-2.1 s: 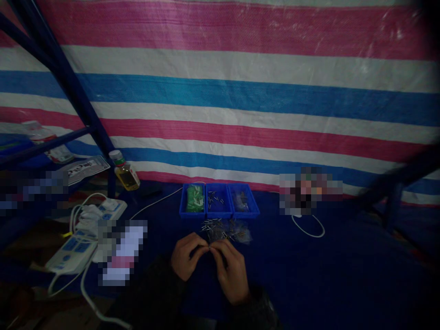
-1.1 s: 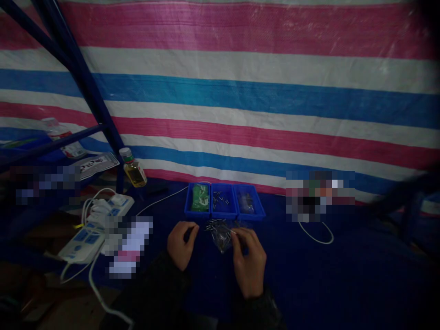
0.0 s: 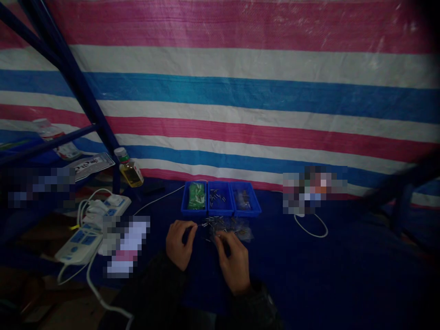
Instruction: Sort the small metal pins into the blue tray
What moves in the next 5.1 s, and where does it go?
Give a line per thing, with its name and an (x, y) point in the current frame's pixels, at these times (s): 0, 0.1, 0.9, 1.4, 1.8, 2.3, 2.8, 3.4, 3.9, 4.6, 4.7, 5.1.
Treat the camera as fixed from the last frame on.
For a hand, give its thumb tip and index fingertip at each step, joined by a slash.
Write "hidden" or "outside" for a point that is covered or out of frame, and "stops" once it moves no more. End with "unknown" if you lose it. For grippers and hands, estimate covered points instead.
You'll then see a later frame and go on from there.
small metal pin: hidden hidden hidden hidden (218, 237) (214, 244) stops
left hand: (195, 227)/(197, 228) (198, 230)/(200, 231) (211, 241)/(216, 235) (205, 231)/(208, 232) (208, 236)/(210, 229) (211, 242)/(212, 246) (210, 242)/(211, 246) (211, 242)/(212, 246) (211, 242)/(212, 246) (210, 243)/(212, 250) stops
right hand: (219, 238)/(215, 235) (217, 238)/(213, 232) (226, 237)/(220, 236) (226, 238)/(220, 238) (223, 239)/(219, 241) (219, 244)/(215, 247) (218, 244)/(211, 242) stops

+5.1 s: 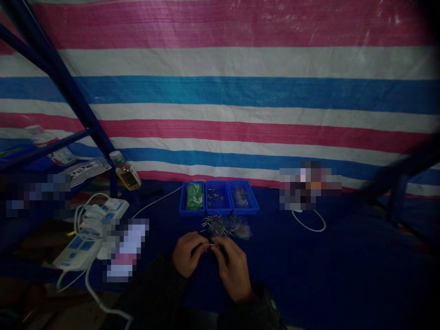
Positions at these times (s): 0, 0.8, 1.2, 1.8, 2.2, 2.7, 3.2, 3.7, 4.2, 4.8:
small metal pin: (210, 245) (211, 245) (212, 246) (211, 246) (214, 238) (207, 206) hidden hidden hidden hidden
left hand: (208, 243)/(210, 252) (208, 243)/(209, 252) (209, 244)/(209, 252) (207, 245)/(206, 256) (209, 239)/(213, 241) (206, 210)/(206, 204) (199, 233)/(201, 234) (206, 239)/(207, 244) (209, 245)/(210, 250) (210, 248)/(211, 254)
right hand: (216, 246)/(209, 245) (217, 246)/(212, 250) (220, 245)/(217, 255) (219, 247)/(214, 253) (225, 245)/(218, 238) (227, 241)/(221, 240) (228, 245)/(221, 244) (219, 247)/(213, 241) (218, 250)/(210, 248) (217, 251)/(208, 248)

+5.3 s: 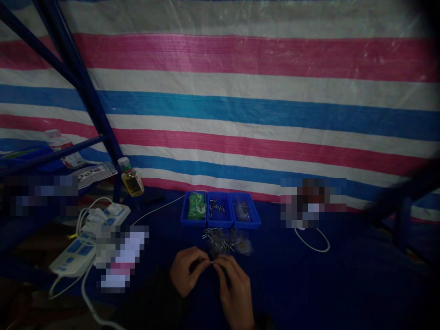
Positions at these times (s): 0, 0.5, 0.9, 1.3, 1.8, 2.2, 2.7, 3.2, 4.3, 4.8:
small metal pin: (212, 262) (211, 263) (212, 264) (212, 261) (212, 264) (211, 264) (216, 264) (208, 212) hidden hidden
small metal pin: hidden hidden hidden hidden hidden hidden hidden hidden (210, 252) (211, 261)
left hand: (209, 260)/(209, 266) (210, 261)/(208, 270) (209, 261)/(208, 270) (206, 258)/(206, 268) (209, 261)/(210, 270) (210, 262)/(211, 270) (211, 262)/(213, 268) (209, 217)/(209, 212) (207, 253)/(210, 254) (210, 261)/(213, 262)
right hand: (219, 267)/(211, 266) (218, 266)/(211, 268) (220, 264)/(215, 275) (223, 264)/(217, 265) (220, 266)/(212, 268) (218, 264)/(210, 272) (223, 260)/(220, 278) (231, 259)/(225, 271) (222, 261)/(215, 257) (216, 264)/(210, 261)

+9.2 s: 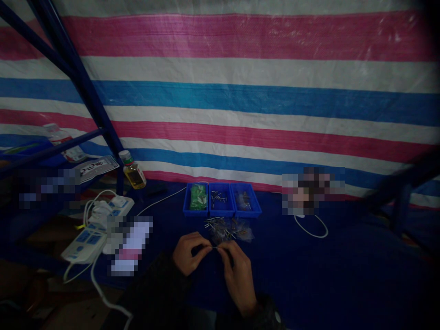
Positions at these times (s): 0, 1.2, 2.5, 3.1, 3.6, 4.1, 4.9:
small clear plastic bag: hidden hidden hidden hidden hidden (242, 232) (222, 242)
left hand: (212, 247)/(213, 251) (213, 249)/(215, 253) (213, 249)/(215, 253) (216, 248)/(218, 250) (217, 207)/(218, 195) (213, 232)/(219, 231) (215, 243)/(217, 243)
right hand: (222, 248)/(217, 254) (220, 250)/(213, 252) (221, 250)/(216, 256) (229, 245)/(227, 259) (244, 244)/(240, 250) (248, 238)/(243, 237) (230, 242)/(225, 244)

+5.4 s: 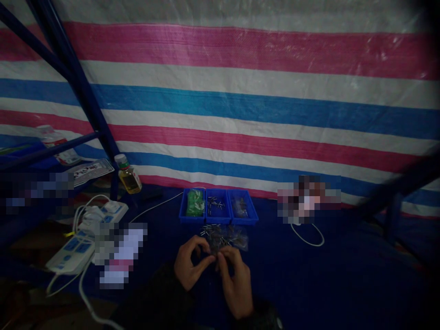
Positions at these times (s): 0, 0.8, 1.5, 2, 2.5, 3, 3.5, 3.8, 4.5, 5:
left hand: (213, 255)/(210, 252) (214, 255)/(214, 258) (209, 251)/(214, 255) (210, 251)/(214, 251) (212, 253)/(213, 253) (208, 248)/(218, 244) (214, 254)/(214, 255) (213, 254)/(212, 250) (212, 253)/(214, 254) (210, 251)/(217, 254)
right hand: (220, 256)/(217, 253) (219, 258)/(212, 262) (222, 258)/(214, 253) (220, 257)/(213, 249) (221, 257)/(216, 254) (221, 259)/(215, 250) (221, 256)/(215, 255) (220, 256)/(219, 249) (219, 257)/(213, 255) (221, 257)/(217, 253)

